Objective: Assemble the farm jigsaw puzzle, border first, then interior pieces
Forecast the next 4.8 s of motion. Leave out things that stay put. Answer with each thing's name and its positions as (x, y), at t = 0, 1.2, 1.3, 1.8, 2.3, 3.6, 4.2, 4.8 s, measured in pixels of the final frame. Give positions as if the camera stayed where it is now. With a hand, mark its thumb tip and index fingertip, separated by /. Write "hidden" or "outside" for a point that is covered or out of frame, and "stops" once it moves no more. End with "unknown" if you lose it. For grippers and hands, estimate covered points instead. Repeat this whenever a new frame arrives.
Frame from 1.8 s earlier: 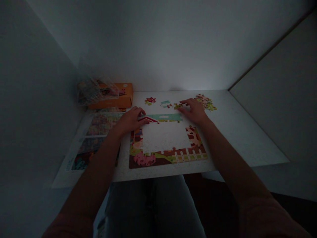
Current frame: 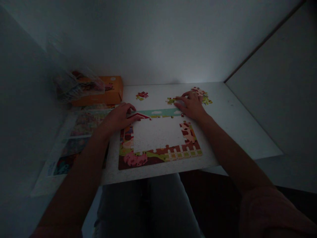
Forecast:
green puzzle piece with red tractor: (172, 101) (187, 116) (186, 117) (184, 118) stops
right hand: (175, 103)/(174, 98) (189, 115)/(189, 112) (187, 116)/(187, 113) (181, 113)/(177, 111) (182, 116)/(177, 111) (182, 119)/(175, 108) (180, 120)/(175, 108) (159, 103)/(157, 99)

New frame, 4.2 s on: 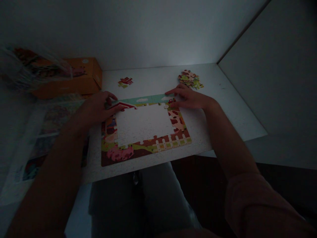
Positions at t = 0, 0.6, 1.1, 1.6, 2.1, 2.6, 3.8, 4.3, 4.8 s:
red barn roof puzzle piece with green edge: (125, 82) (125, 82) (129, 84) (147, 91) (138, 109) (133, 99) (126, 113) stops
left hand: (124, 107)/(117, 101) (126, 107)/(122, 102) (123, 105)/(120, 102) (120, 98)/(117, 96) (136, 108)/(136, 99) (129, 101)/(125, 97) (120, 113)/(117, 104) (121, 114)/(118, 103) (116, 107)/(116, 103)
right hand: (169, 108)/(164, 95) (145, 91)/(143, 86) (130, 89)/(132, 81) (145, 87)/(149, 82) (134, 107)/(136, 97) (137, 106)/(134, 93) (130, 119)/(129, 115) (132, 119)/(129, 115) (134, 118)/(132, 112)

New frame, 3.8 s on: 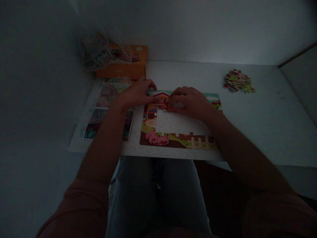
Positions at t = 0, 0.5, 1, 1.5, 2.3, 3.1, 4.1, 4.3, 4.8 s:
red barn roof puzzle piece with green edge: (164, 102) (164, 103) (164, 102) (164, 102) (174, 104) (177, 104) (178, 104) stops
left hand: (158, 101)/(155, 92) (158, 103)/(155, 92) (156, 95)/(154, 91) (153, 101)/(154, 93) (162, 107)/(161, 104) (168, 106)/(172, 104) (171, 108)/(174, 106) (172, 107)/(174, 105) (169, 98)/(169, 98)
right hand: (167, 109)/(165, 106) (169, 109)/(165, 105) (169, 109)/(168, 103) (170, 110)/(169, 101) (181, 109)/(182, 107) (182, 107)/(180, 105) (180, 109)/(178, 106) (180, 108)/(178, 106) (228, 78)/(240, 75)

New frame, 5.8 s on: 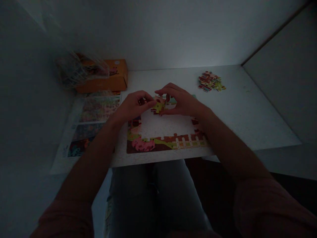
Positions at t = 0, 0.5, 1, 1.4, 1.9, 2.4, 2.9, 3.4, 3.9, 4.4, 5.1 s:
green and pink cow puzzle piece: (159, 105) (159, 103) (159, 105) (160, 100) (160, 100) (160, 100) (162, 95) (187, 98) (190, 124) (185, 120) (185, 116)
left hand: (155, 103)/(150, 104) (154, 101)/(150, 103) (156, 107)/(154, 100) (157, 109)/(155, 98) (154, 110)/(153, 97) (153, 109)/(153, 97) (159, 107)/(153, 95) (154, 98)/(150, 97) (152, 98)/(149, 99) (152, 100)/(150, 100) (152, 102)/(151, 102)
right hand: (160, 115)/(153, 94) (164, 111)/(157, 92) (161, 117)/(160, 103) (162, 113)/(161, 97) (162, 111)/(162, 97) (161, 112)/(161, 96) (164, 107)/(165, 93) (189, 111)/(190, 94) (192, 136)/(190, 121) (189, 129)/(187, 116) (190, 121)/(190, 114)

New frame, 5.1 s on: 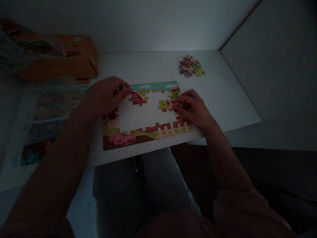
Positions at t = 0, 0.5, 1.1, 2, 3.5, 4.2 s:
red barn door puzzle piece with blue patch: hidden hidden hidden (192, 69) (166, 76) (166, 76)
left hand: (129, 91)/(128, 92) (131, 92)/(129, 91) (132, 92)/(129, 91) (129, 92)/(127, 94) (163, 112)/(160, 100) (164, 111)/(163, 100)
right hand: (172, 110)/(171, 103) (171, 112)/(169, 105) (172, 110)/(172, 108) (182, 72)/(187, 67) (167, 87)/(168, 76) (166, 86)/(167, 76)

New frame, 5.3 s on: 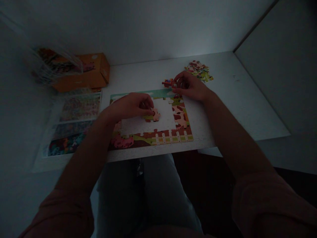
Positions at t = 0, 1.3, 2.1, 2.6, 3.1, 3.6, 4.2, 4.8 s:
red barn door puzzle piece with blue patch: (169, 83) (170, 84) (159, 91) (137, 87) (126, 106) (126, 103) (131, 116) (131, 117)
left hand: (154, 113)/(152, 112) (152, 120)/(151, 110) (155, 104)/(153, 91) (134, 90)/(130, 85) (124, 112)/(123, 108) (120, 106)/(119, 104) (119, 112)/(118, 109) (124, 119)/(121, 115)
right hand: (168, 91)/(171, 82) (171, 94)/(175, 83) (164, 102)/(164, 88) (171, 87)/(178, 78) (168, 81)/(178, 83) (126, 114)/(132, 100) (137, 122)/(134, 112) (137, 122)/(134, 113)

